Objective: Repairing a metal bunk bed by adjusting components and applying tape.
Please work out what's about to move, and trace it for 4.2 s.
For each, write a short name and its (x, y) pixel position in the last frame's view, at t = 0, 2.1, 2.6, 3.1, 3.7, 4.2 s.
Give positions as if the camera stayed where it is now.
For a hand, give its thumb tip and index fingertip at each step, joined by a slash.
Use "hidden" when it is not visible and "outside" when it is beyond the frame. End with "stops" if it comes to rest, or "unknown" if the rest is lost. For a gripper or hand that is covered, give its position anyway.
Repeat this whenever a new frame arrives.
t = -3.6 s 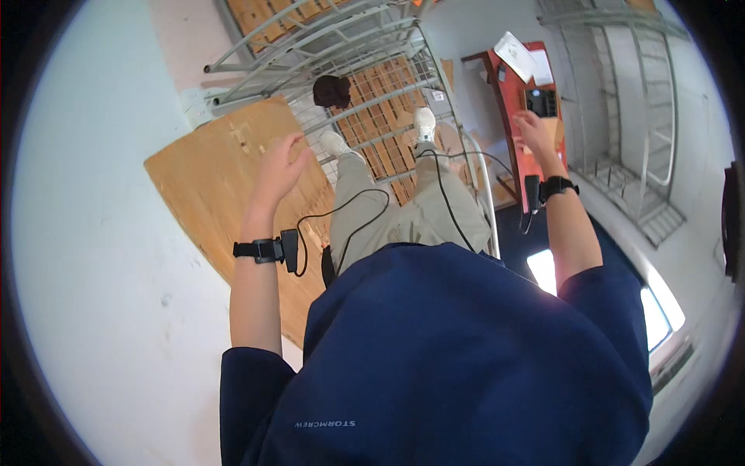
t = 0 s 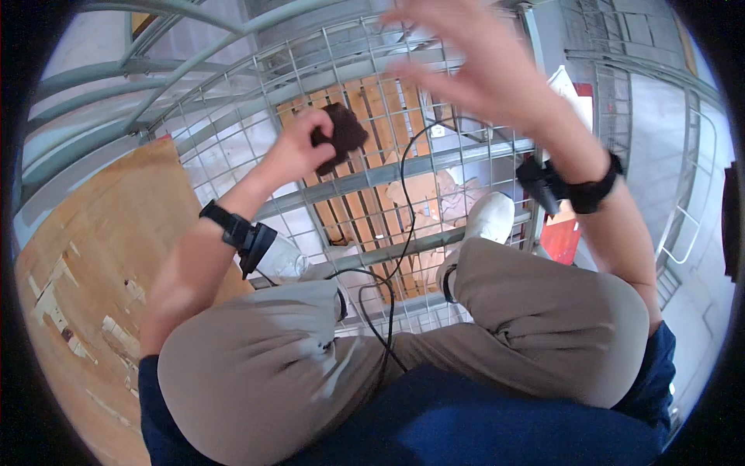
dark brown cloth: (341, 134) (578, 73) (553, 123) (452, 38) (217, 100) (687, 78)
right hand: (401, 72)/(391, 16) (583, 68)/(593, 55) (551, 133)/(563, 105) (459, 44)/(463, 28) (251, 118)/(238, 112) unknown

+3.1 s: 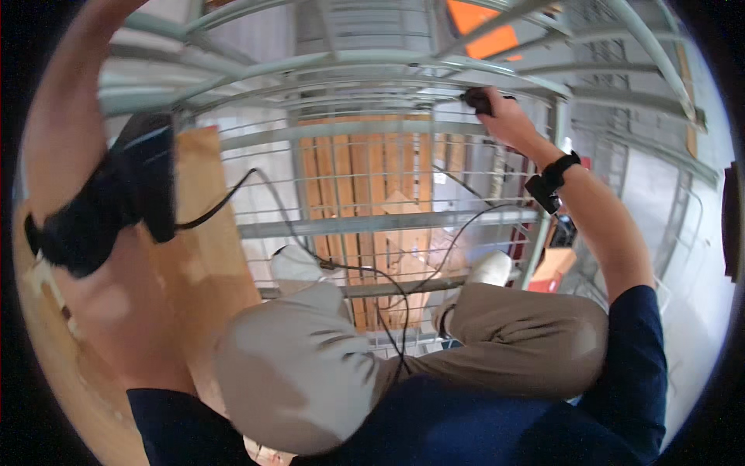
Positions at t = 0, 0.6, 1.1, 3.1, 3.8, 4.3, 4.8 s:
dark brown cloth: (476, 100) (265, 120) (688, 180) (275, 7) (420, 17) (430, 13) (437, 13)
right hand: (483, 108)/(488, 93) (283, 139)/(271, 128) (715, 188)/(718, 149) (682, 127)/(678, 112) (671, 115)/(668, 116) (679, 121)/(668, 126) (684, 128)/(676, 127)

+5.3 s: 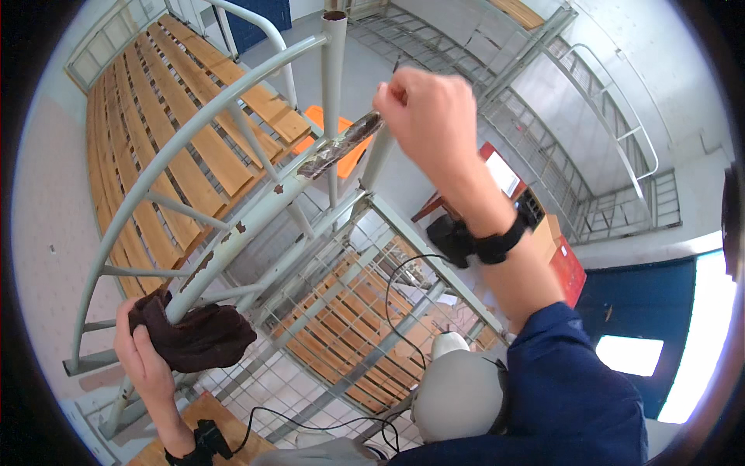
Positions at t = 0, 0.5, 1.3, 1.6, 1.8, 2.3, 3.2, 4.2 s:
scrap of clear tape: (434, 73) (461, 47) (459, 73) (423, 72) (408, 74) (393, 71) (462, 130) (404, 116)
right hand: (386, 74)/(402, 84) (460, 31)/(468, 40) (456, 66)/(465, 74) (433, 63)/(447, 55) (421, 70)/(428, 53) (410, 73)/(409, 54) (462, 104)/(462, 118) (413, 118)/(430, 102)

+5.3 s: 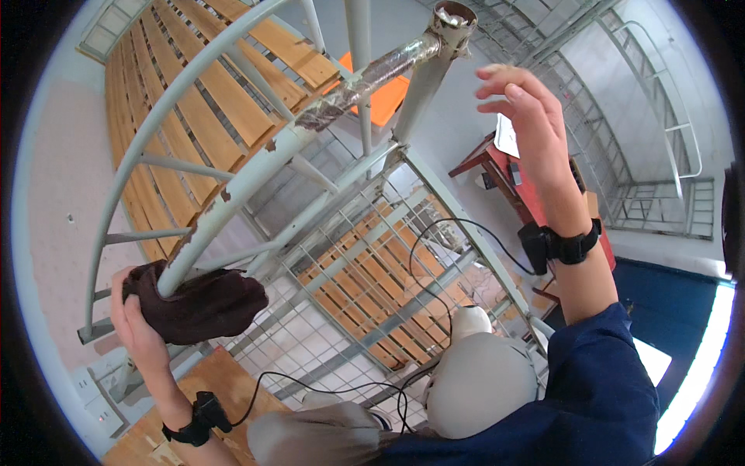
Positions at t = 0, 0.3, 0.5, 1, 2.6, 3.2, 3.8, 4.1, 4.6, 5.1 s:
dark brown cloth: (198, 304) (197, 299) (191, 301) (195, 297) (236, 271) (160, 359) (203, 333) (219, 294) (271, 248) (337, 211)
scrap of clear tape: (484, 84) (524, 108) (520, 115) (522, 103) hidden hidden hidden hidden hidden hidden
left hand: (129, 294)/(134, 270) (123, 284)/(124, 261) (121, 282)/(126, 259) (139, 267)/(138, 248) (194, 244)/(184, 242) (132, 376)/(131, 358) (191, 335)/(198, 324) (210, 294)/(203, 284) (254, 250)/(251, 243) (306, 216)/(302, 206)
right hand: (511, 91)/(506, 70) (532, 110)/(522, 95) (530, 109)/(524, 105) (530, 102)/(529, 102) (532, 106)/(524, 93) (506, 114)/(499, 103) (511, 157)/(511, 150) (497, 160)/(481, 150) (499, 158)/(506, 157) (521, 147)/(528, 153)

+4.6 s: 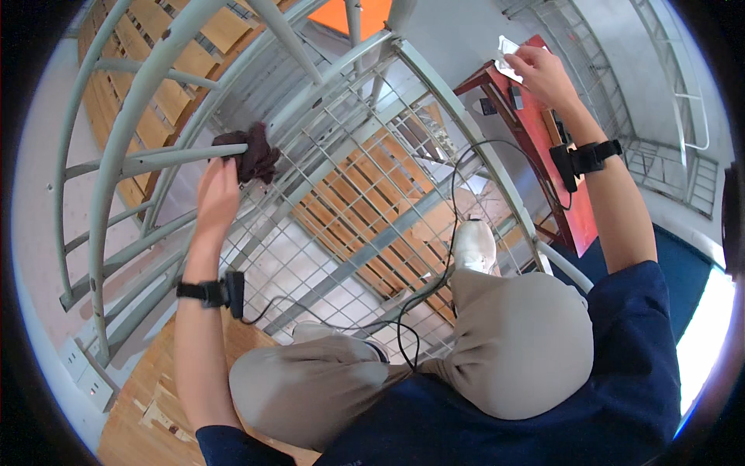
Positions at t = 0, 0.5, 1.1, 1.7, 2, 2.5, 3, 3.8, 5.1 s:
dark brown cloth: (253, 155) (324, 103) (407, 53) (366, 150) (336, 234) hidden hidden hidden hidden
left hand: (233, 158)/(231, 153) (288, 108)/(284, 99) (367, 36)/(358, 37) (318, 140)/(306, 147) (270, 230)/(262, 211) unknown
right hand: (510, 56)/(517, 59) (533, 52)/(541, 60) (552, 43)/(555, 43) (578, 59)/(579, 39) (645, 38)/(640, 21) unknown

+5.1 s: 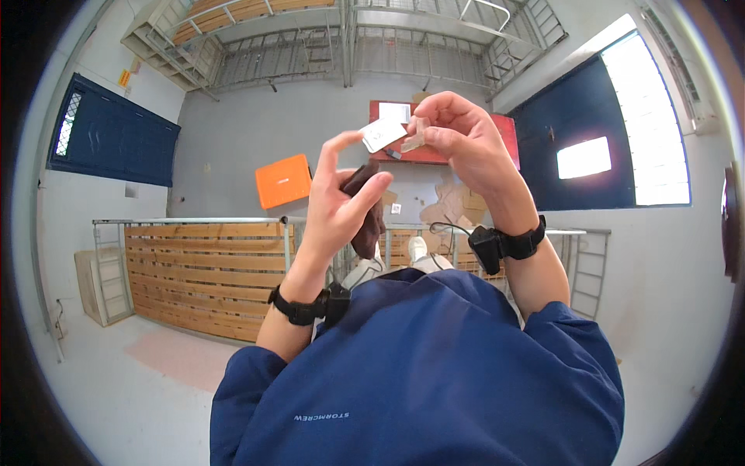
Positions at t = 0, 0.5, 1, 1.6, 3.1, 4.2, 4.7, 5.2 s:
dark brown cloth: (365, 216) (379, 193) (376, 208) (383, 208) (329, 221) (386, 222) (508, 305) (547, 349)
scrap of clear tape: (412, 141) (401, 158) (400, 164) (420, 182) hidden hidden hidden hidden
left hand: (377, 170)/(368, 161) (395, 159)/(394, 157) (391, 171)/(396, 161) (406, 203)/(407, 190) (329, 196)/(332, 182) (388, 195)/(393, 188) (530, 278)/(532, 272) (583, 333)/(583, 328)
right hand: (427, 126)/(421, 111) (420, 153)/(419, 142) (426, 174)/(411, 158) (431, 183)/(430, 177) (434, 142)/(436, 137) (568, 261)/(561, 261) (469, 451)/(470, 456) (444, 432)/(447, 444)

